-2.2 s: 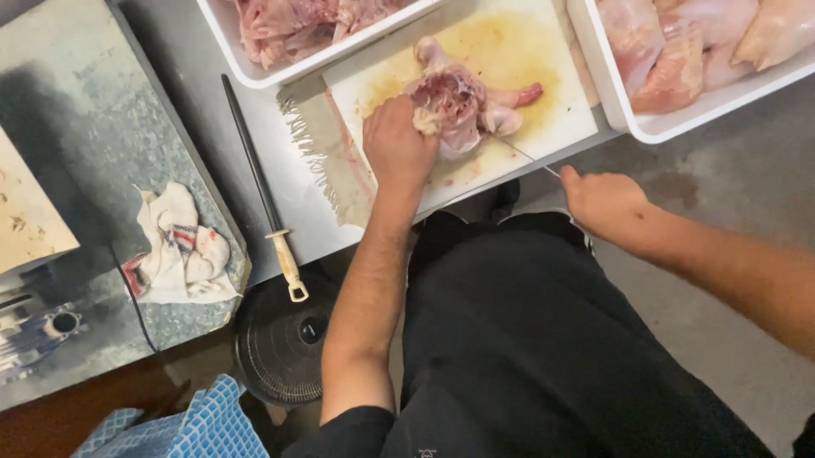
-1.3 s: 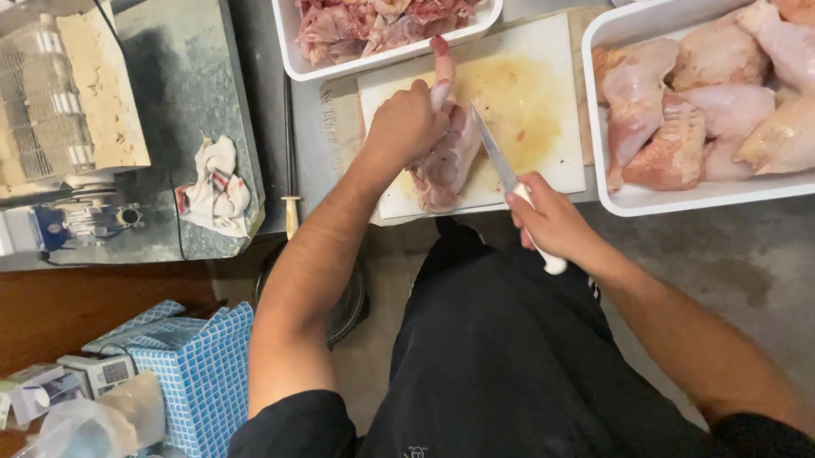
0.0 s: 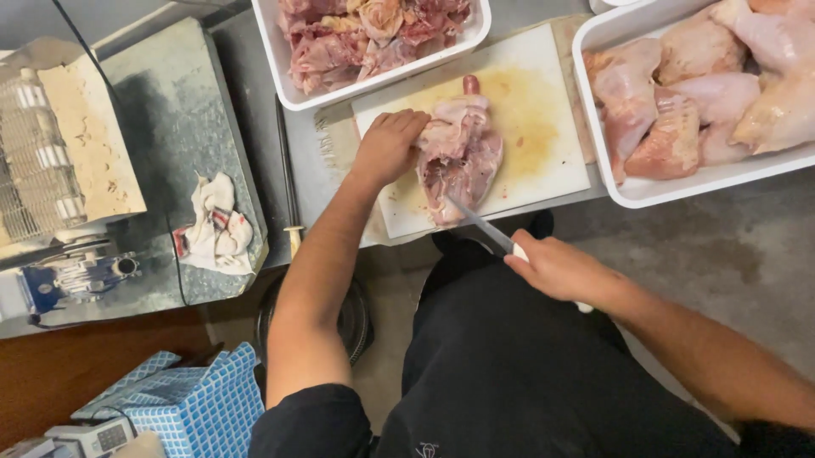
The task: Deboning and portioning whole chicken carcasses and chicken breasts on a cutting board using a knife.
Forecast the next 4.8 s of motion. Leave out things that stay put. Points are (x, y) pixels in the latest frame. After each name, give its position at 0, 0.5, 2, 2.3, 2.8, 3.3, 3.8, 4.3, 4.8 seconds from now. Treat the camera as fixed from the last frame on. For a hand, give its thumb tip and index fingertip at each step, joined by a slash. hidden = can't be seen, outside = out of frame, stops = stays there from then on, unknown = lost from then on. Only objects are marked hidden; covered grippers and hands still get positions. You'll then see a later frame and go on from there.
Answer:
white-handled boning knife: (507, 244) (519, 208) (513, 151) (492, 167) (492, 158) (528, 144) (507, 156) (497, 180) (471, 165)
chicken carcass with breast: (458, 155) (468, 145) (458, 165) (447, 176) (438, 181) (460, 187) (442, 159) (476, 156) (465, 155)
left hand: (411, 146)/(425, 121) (434, 171)/(431, 166) (444, 172)/(424, 149) (421, 170)/(411, 168) (416, 168)/(407, 175) (418, 165)/(428, 163) (414, 144)/(408, 162) (460, 108)/(437, 112) (412, 127)/(405, 128)
right hand: (517, 256)/(526, 253) (518, 225)/(524, 216) (493, 174)/(503, 164) (476, 194)/(489, 183) (463, 191)/(502, 163) (496, 169)/(531, 147) (507, 173)/(513, 154) (525, 194)/(511, 174) (476, 180)/(461, 152)

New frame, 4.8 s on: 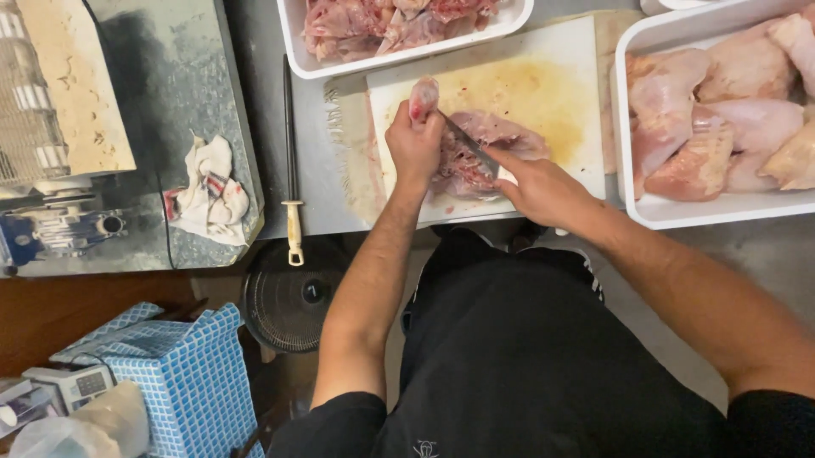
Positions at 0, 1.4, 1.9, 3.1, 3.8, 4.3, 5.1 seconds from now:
white-handled boning knife: (494, 167) (513, 192) (511, 222) (448, 171) (473, 151) (432, 145) (474, 205)
chicken carcass with breast: (486, 153) (488, 143) (495, 127) (487, 125) (499, 104) (516, 93) (516, 93)
left hand: (435, 115)/(427, 115) (430, 167)/(434, 135) (441, 169)/(444, 146) (440, 182)/(419, 161) (402, 186)/(385, 155) (414, 186)/(390, 157) (406, 183)/(385, 150)
right hand: (498, 184)/(485, 151) (532, 229)/(519, 194) (517, 243)/(513, 205) (448, 213)/(456, 180) (478, 195)/(475, 164) (452, 187)/(441, 156) (477, 214)/(470, 180)

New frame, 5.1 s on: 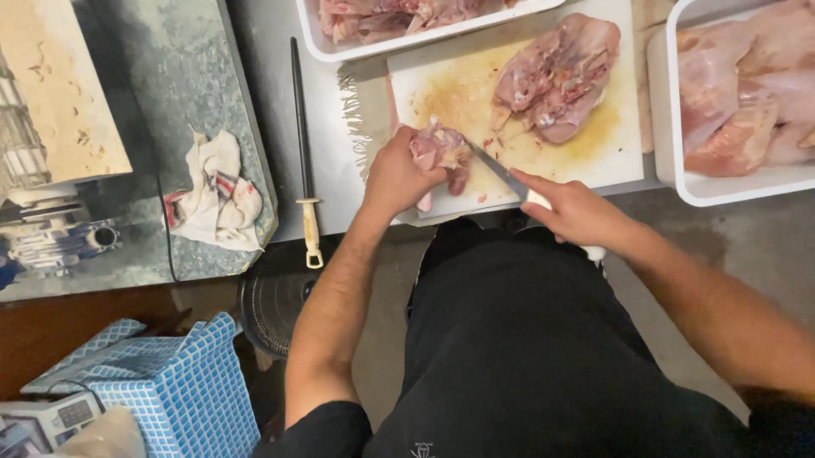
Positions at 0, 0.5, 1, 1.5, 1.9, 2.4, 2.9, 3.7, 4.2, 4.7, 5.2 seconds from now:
white-handled boning knife: (525, 193) (570, 181) (519, 158) (507, 143) (500, 137) (478, 131) (575, 187) (529, 156) (492, 159) (491, 162) (518, 171)
raw chicken wing section: (439, 153) (456, 103) (449, 135) (460, 137) (466, 138) (464, 139) (461, 143) (451, 101) (462, 121) (470, 115) (454, 114)
left hand: (450, 175)/(421, 141) (452, 141)/(451, 79) (440, 149)/(444, 136) (445, 143)/(450, 129) (445, 144)/(450, 130) (444, 144)/(447, 132) (435, 153)/(427, 129) (475, 171)/(455, 157) (458, 102)/(444, 84) (484, 98)/(456, 67) (472, 177)/(454, 160)
right hand: (531, 203)/(518, 168) (570, 197)/(538, 153) (535, 185)/(511, 144) (518, 165)/(526, 142) (506, 160)/(528, 145) (480, 155)/(505, 139) (584, 207)/(600, 188) (547, 177)/(549, 156) (504, 172)/(518, 157) (500, 177)/(514, 158) (523, 184)/(543, 171)

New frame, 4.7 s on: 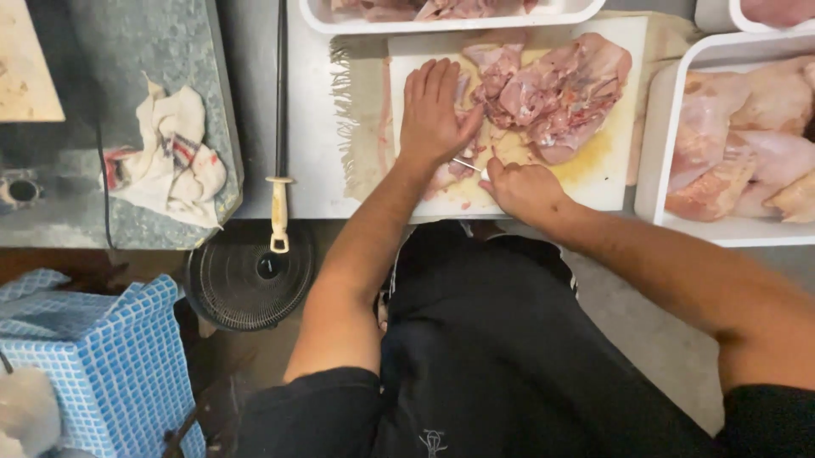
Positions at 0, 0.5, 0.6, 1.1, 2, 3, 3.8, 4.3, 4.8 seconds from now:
white-handled boning knife: (476, 169) (502, 184) (498, 177) (551, 204) (613, 249) (595, 239) (574, 248) (593, 249) (666, 291)
raw chicken wing section: (463, 117) (447, 113) (448, 106) (448, 118) (448, 118) (448, 118) (489, 136) (492, 125) outside
raw chicken wing: (494, 71) (494, 71) (494, 71) (494, 71) (494, 71) (494, 71) (524, 86) (513, 77) outside
raw chicken neck piece: hidden (407, 190) (404, 184) (440, 171) (780, 122) hidden hidden hidden hidden
left hand: (483, 106)/(458, 65) (456, 183)/(441, 163) (454, 182)/(441, 167) (446, 179)/(434, 170) outside (502, 81)/(495, 67) (497, 95)/(508, 67) (472, 115)/(484, 86) outside
right hand: (483, 186)/(500, 169) (506, 198)/(527, 189) (500, 194)/(520, 185) (561, 226)/(580, 219) (612, 273)/(616, 270) (595, 267)/(612, 265) (566, 272)/(580, 276) (585, 273)/(595, 276) (656, 312)/(656, 322)

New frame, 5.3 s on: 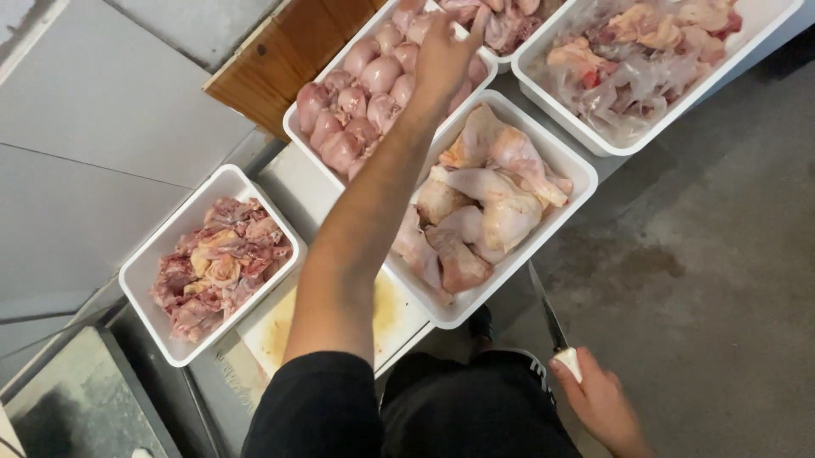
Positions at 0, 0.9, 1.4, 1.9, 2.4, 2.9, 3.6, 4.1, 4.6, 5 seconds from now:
white-handled boning knife: (560, 343) (372, 286) (351, 301) (345, 285) (348, 300) (331, 351) (364, 385) (341, 368) (337, 370) (336, 375)
chicken carcass with breast: (343, 286) (346, 290) (311, 336) (317, 326) (313, 333) (290, 345) (294, 339) (307, 339) (309, 336) (295, 340)
left hand: (472, 52)/(458, 32) (302, 301)/(325, 309) (310, 376)/(299, 372) (330, 365)/(315, 348) (331, 307)/(328, 305) (302, 319)/(309, 330) (266, 334)/(280, 343) (251, 341)/(259, 332) (280, 350)/(280, 338) (264, 343)/(267, 334)
right hand: (556, 361)/(564, 373) (361, 308)/(371, 293) (337, 316)/(341, 309) (336, 313)/(347, 298) (346, 325)/(356, 312) (338, 369)/(331, 336) (366, 394)/(352, 363) (346, 385)/(331, 355) (340, 382)/(323, 353) (339, 391)/(319, 363)

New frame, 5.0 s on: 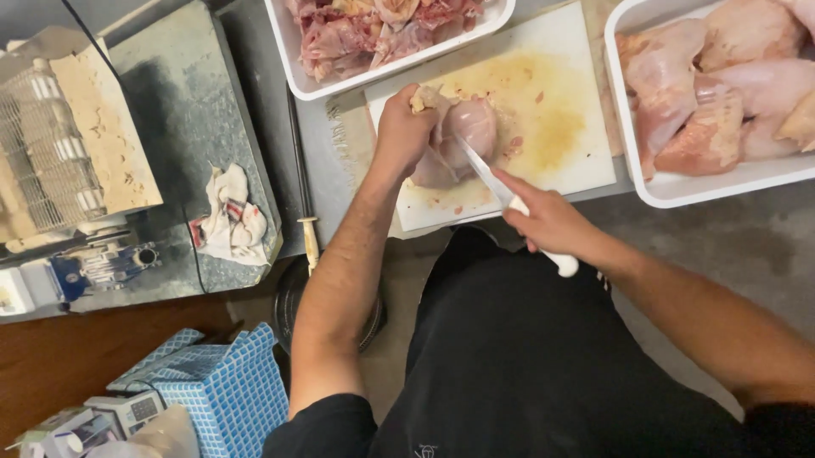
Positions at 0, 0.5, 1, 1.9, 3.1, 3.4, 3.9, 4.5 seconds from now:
white-handled boning knife: (507, 198) (514, 223) (501, 215) (539, 221) (489, 178) (566, 202) (531, 195) (512, 215)
chicken carcass with breast: (458, 137) (482, 137) (479, 143) (469, 149) (486, 132) (486, 139) (536, 111) (527, 120)
left hand: (433, 122)/(441, 112) (453, 115)/(454, 112) (459, 116)/(448, 118) (449, 176)/(432, 169) (433, 171)/(432, 160) (448, 169)/(433, 167) (513, 176)/(506, 188) (467, 158)/(468, 173)
right hand: (506, 217)/(487, 175) (514, 224)/(495, 181) (502, 226)/(479, 187) (543, 237)/(521, 195) (518, 196)/(486, 181) (615, 232)/(570, 200) (531, 211)/(537, 170) (509, 237)/(513, 199)

